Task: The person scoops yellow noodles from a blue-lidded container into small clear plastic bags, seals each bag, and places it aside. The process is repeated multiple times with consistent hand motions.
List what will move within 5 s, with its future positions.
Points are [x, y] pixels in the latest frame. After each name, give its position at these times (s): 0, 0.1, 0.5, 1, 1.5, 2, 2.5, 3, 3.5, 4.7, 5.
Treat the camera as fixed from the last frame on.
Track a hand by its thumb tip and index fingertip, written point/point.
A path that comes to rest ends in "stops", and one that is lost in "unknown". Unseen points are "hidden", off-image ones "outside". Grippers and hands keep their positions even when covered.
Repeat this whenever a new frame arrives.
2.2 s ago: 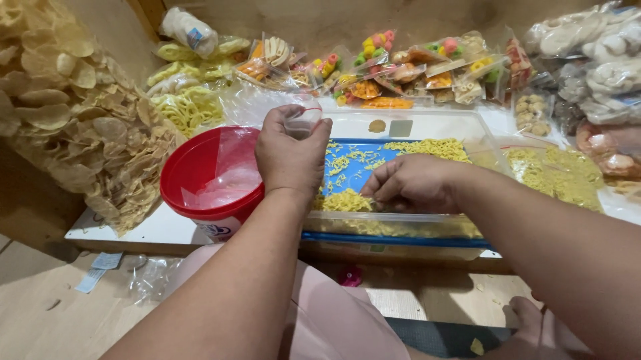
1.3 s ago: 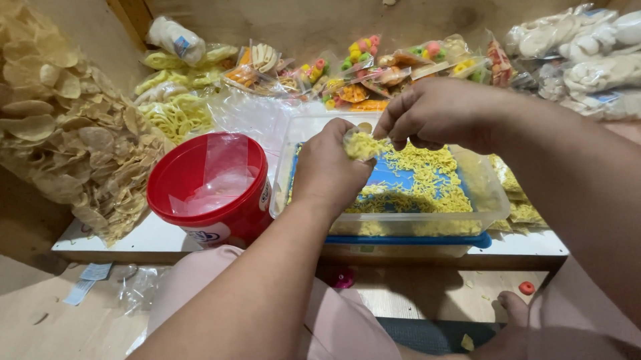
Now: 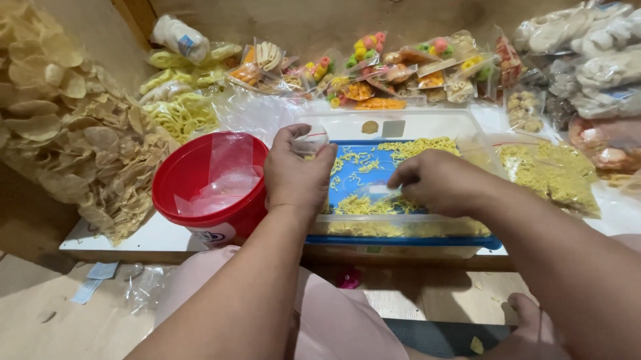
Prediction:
small clear zip bag: [311, 143] [313, 144] [310, 144] [344, 163] [345, 164] [335, 168] [398, 173] [407, 170] [411, 147] [386, 168] [388, 171]
clear plastic spoon: [379, 193] [370, 201] [359, 205] [382, 138] [352, 153] hidden hidden hidden hidden hidden hidden
left hand: [337, 148]/[312, 131] [337, 148]/[313, 131] [334, 149]/[310, 130] [355, 171]/[341, 141] [355, 171]/[345, 143] [332, 135]/[319, 121] [399, 160]/[410, 112] [398, 141]/[395, 137] [385, 118]/[390, 122] [382, 135]/[382, 134] [387, 138]/[387, 136]
right hand: [407, 192]/[393, 191] [391, 195]/[378, 197] [389, 201]/[382, 200] [420, 132]/[405, 134] [371, 147]/[357, 151] [433, 145]/[419, 138] [412, 149]/[404, 144] [414, 144]/[410, 147] [431, 120]/[424, 124] [400, 132]/[405, 137] [403, 131]/[407, 139]

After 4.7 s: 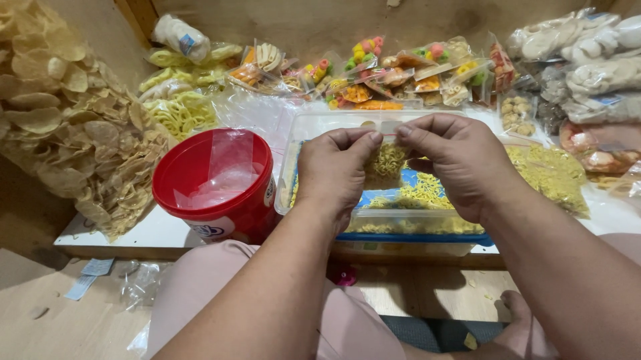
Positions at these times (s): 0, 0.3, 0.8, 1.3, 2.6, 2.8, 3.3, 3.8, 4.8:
small clear zip bag: [386, 160] [387, 163] [387, 169] [393, 169] [507, 107] [528, 166] [524, 152] stops
small clear zip bag: [231, 156] [231, 156] [231, 156] [231, 156] [231, 156] [231, 156] [231, 156] [241, 154] [382, 152]
left hand: [380, 133]/[380, 132] [385, 135]/[385, 135] [381, 139]/[386, 147] [383, 130]/[384, 137] [368, 125]/[363, 150] [360, 137]/[356, 149] [287, 108]/[301, 107] [222, 169]/[249, 169] [392, 158]/[394, 156]
right hand: [398, 131]/[402, 135] [400, 130]/[405, 137] [394, 142]/[399, 144] [396, 137]/[390, 139] [529, 96]/[536, 97] [566, 135]/[587, 145] [504, 123]/[517, 123] [402, 160]/[401, 148] [402, 150]/[395, 153]

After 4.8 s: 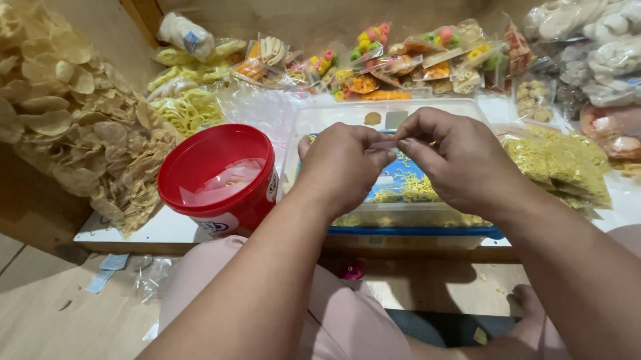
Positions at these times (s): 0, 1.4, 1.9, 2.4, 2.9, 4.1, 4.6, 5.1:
small clear zip bag: [383, 146] [340, 150] [379, 83] [383, 80] [371, 86] [341, 140] [365, 159] [352, 148]
clear plastic spoon: hidden [433, 182] [426, 160] [453, 151] [492, 137] [397, 179] [388, 144] [373, 139]
clear plastic noodle container: [399, 164] [396, 157] [410, 116] [422, 110] [421, 112] [398, 146] [396, 160] [396, 160]
left hand: [395, 151]/[398, 150] [348, 162]/[334, 147] [387, 100]/[370, 91] [380, 92]/[371, 83] [368, 102]/[361, 84] [346, 152]/[336, 132] [373, 164]/[360, 154] [361, 164]/[352, 144]
right hand: [405, 142]/[399, 146] [446, 192]/[447, 187] [432, 170]/[436, 175] [457, 143]/[452, 144] [532, 127]/[517, 141] [423, 170]/[423, 174] [411, 134]/[409, 138] [410, 137]/[393, 127]

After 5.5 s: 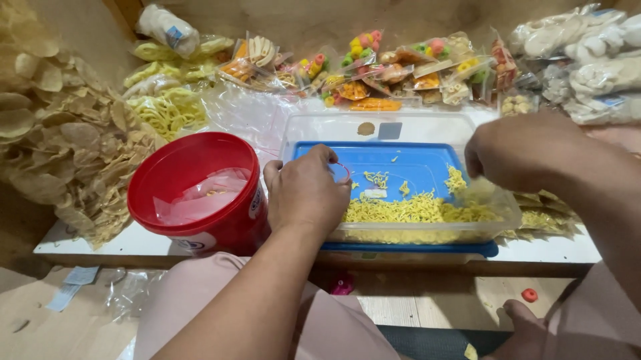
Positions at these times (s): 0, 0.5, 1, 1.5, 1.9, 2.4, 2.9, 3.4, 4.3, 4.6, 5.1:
small clear zip bag: [340, 174] [339, 175] [338, 173] [343, 173] [307, 150] [312, 153] [327, 164] [337, 164] [394, 178] [384, 172] [383, 182]
clear plastic spoon: [473, 195] [370, 205] [381, 181] [350, 166] [354, 188] [360, 212] [379, 160] [342, 158] hidden hidden hidden
left hand: [346, 178]/[337, 165] [347, 181]/[334, 164] [343, 181]/[332, 164] [352, 183]/[337, 161] [330, 145]/[314, 139] [335, 153]/[315, 142] [341, 172]/[327, 155] [352, 178]/[331, 151] [379, 150]/[380, 143] [371, 148]/[370, 152] [369, 150]/[370, 158]
right hand: [487, 156]/[476, 180] [392, 210]/[392, 214] [407, 179]/[409, 174] [363, 157]/[350, 158] [410, 129]/[401, 124] [380, 209]/[375, 212] [414, 153]/[406, 153] [365, 145]/[353, 150] [406, 145]/[411, 156] [409, 147]/[414, 148] [403, 148]/[405, 158]

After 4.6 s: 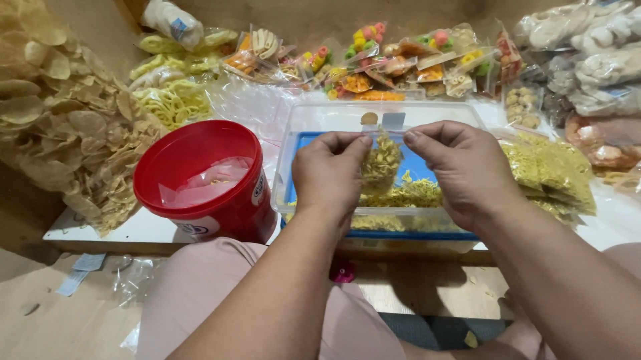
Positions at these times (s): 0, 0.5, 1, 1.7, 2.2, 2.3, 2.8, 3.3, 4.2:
small clear zip bag: [382, 162] [377, 171] [379, 146] [384, 158] [390, 170] [392, 167] [388, 170] [379, 163] [380, 172]
left hand: [369, 138]/[368, 142] [366, 139]/[367, 148] [371, 144]/[374, 141] [391, 128]/[390, 119] [388, 130]/[388, 139] [392, 133]/[394, 137] [405, 134]/[402, 136] [375, 124]/[380, 130] [381, 141]/[391, 148]
right hand: [406, 137]/[411, 137] [400, 138]/[402, 147] [402, 128]/[403, 125] [418, 115]/[416, 117] [410, 126]/[412, 129] [411, 125]/[411, 128] [411, 125]/[408, 130] [414, 128]/[415, 124] [400, 133]/[400, 140]

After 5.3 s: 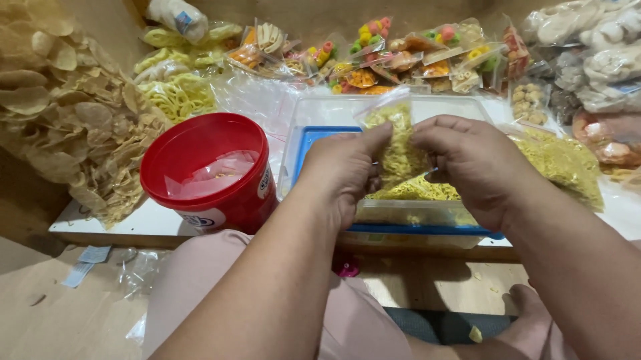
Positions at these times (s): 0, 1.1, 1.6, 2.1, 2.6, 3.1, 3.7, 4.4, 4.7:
small clear zip bag: [394, 140] [531, 131] [536, 147] stops
small clear zip bag: hidden hidden hidden [241, 163] [261, 102] [362, 137] [392, 150] [402, 156] [348, 147]
left hand: [391, 123]/[375, 143] [332, 109]/[320, 115] [227, 130]/[246, 101] [230, 185]/[219, 183] [221, 79]/[237, 82] [378, 151]/[355, 144] [373, 101]/[341, 111] [396, 180]/[404, 128] [362, 159]/[345, 131]
right hand: [414, 140]/[410, 144] [561, 137]/[549, 138] [522, 133]/[518, 119] [428, 150]/[425, 146] [421, 138]/[415, 132] [397, 151]/[392, 137] [411, 144]/[405, 151] [393, 169]/[381, 163] [425, 155]/[423, 145]

